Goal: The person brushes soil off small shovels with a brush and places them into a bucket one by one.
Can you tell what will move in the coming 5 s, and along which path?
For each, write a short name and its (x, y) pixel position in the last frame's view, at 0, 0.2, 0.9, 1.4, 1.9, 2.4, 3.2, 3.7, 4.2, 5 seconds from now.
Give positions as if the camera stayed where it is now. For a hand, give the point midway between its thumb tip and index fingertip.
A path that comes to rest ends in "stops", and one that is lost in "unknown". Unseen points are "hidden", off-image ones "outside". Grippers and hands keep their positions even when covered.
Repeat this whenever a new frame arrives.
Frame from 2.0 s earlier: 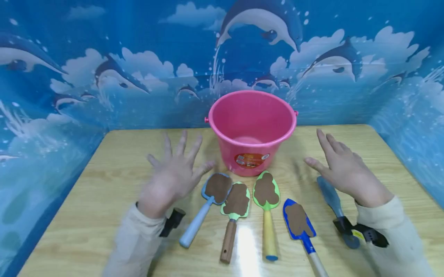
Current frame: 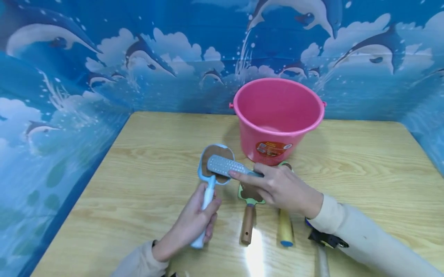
gray-blue scrub brush: (237, 170) (239, 163) (228, 176) (230, 160) (226, 158) (236, 141) (238, 151) (240, 154) (234, 161) (232, 152)
right hand: (245, 175) (247, 170) (231, 188) (233, 174) (231, 168) (234, 156) (243, 162) (245, 162) (239, 169) (240, 160)

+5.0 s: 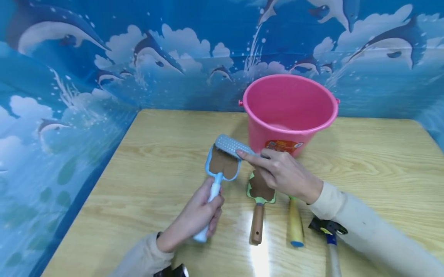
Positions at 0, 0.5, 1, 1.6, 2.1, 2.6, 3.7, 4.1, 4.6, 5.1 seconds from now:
light blue plastic shovel: (217, 184) (216, 180) (214, 179) (215, 176) (215, 178) (216, 174) (215, 176) (215, 177) (214, 180) (214, 181)
gray-blue scrub brush: (243, 151) (241, 161) (239, 156) (235, 160) (234, 164) (236, 157) (235, 160) (239, 149) (232, 161) (236, 153)
left hand: (223, 197) (222, 193) (220, 191) (221, 189) (222, 188) (221, 185) (222, 187) (221, 189) (219, 191) (218, 192)
right hand: (250, 159) (245, 167) (242, 170) (237, 172) (239, 172) (239, 169) (238, 171) (245, 159) (237, 171) (243, 164)

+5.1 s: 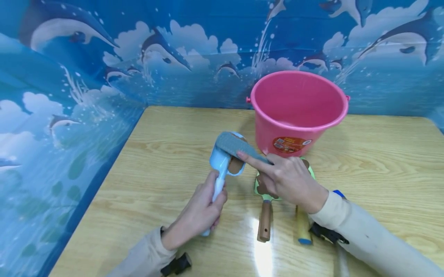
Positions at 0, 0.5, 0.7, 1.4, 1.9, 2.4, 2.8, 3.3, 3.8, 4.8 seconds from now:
light blue plastic shovel: (221, 178) (218, 179) (218, 179) (198, 164) (209, 173) (209, 174) (210, 179) (214, 183) (211, 184) (206, 181)
gray-blue scrub brush: (244, 150) (245, 147) (246, 146) (263, 150) (245, 160) (246, 153) (252, 144) (251, 163) (248, 158) (245, 148)
left hand: (226, 189) (223, 192) (223, 192) (206, 178) (216, 185) (216, 186) (217, 189) (220, 195) (215, 197) (211, 194)
right hand: (251, 161) (253, 158) (254, 158) (264, 163) (247, 171) (252, 163) (258, 155) (254, 175) (254, 167) (251, 159)

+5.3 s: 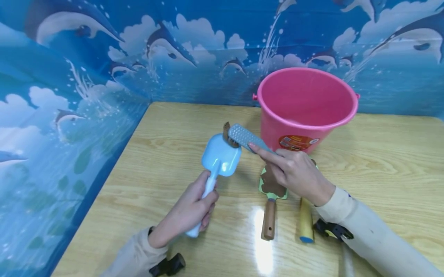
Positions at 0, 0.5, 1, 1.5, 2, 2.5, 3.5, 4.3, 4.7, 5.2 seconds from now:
light blue plastic shovel: (212, 178) (208, 174) (218, 178) (222, 179) (212, 173) (224, 181) (221, 178) (233, 198) (229, 190) (231, 197)
gray-blue scrub brush: (255, 142) (266, 141) (256, 144) (241, 167) (272, 141) (246, 164) (269, 169) (256, 158) (260, 147) (252, 159)
left hand: (218, 192) (215, 189) (224, 191) (227, 194) (220, 190) (230, 195) (227, 192) (234, 210) (232, 203) (233, 208)
right hand: (258, 154) (267, 150) (259, 158) (247, 174) (270, 152) (251, 174) (274, 181) (259, 166) (263, 162) (255, 169)

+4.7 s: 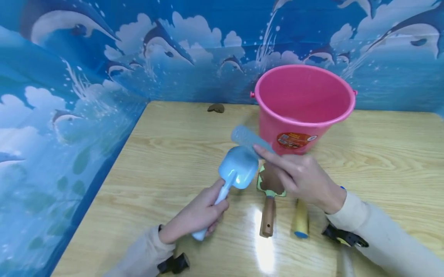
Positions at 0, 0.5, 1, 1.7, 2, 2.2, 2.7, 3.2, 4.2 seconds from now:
light blue plastic shovel: (227, 188) (229, 196) (230, 151) (280, 102) (294, 92) (298, 97) (300, 114) (299, 112) (296, 108)
gray-blue scrub brush: (257, 145) (250, 157) (277, 158) (315, 160) (324, 165) (332, 165) (340, 174) (344, 179) (297, 166)
left hand: (230, 202) (231, 206) (237, 163) (277, 110) (287, 103) (292, 100) (295, 106) (291, 105) (274, 214)
right hand: (260, 160) (252, 167) (281, 168) (317, 170) (326, 172) (332, 173) (342, 180) (345, 184) (297, 173)

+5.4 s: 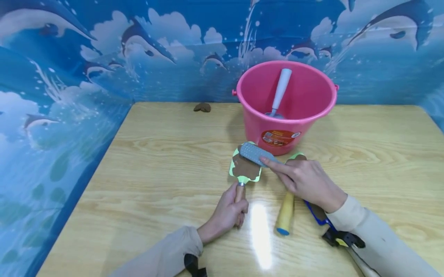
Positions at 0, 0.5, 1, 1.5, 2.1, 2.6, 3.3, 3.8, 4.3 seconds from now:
gray-blue scrub brush: (266, 159) (257, 177) (260, 170) (264, 163) (267, 159) (273, 154) (261, 177) (262, 173) (263, 168)
right hand: (266, 167) (260, 183) (262, 176) (267, 169) (270, 165) (274, 164) (265, 183) (265, 178) (267, 173)

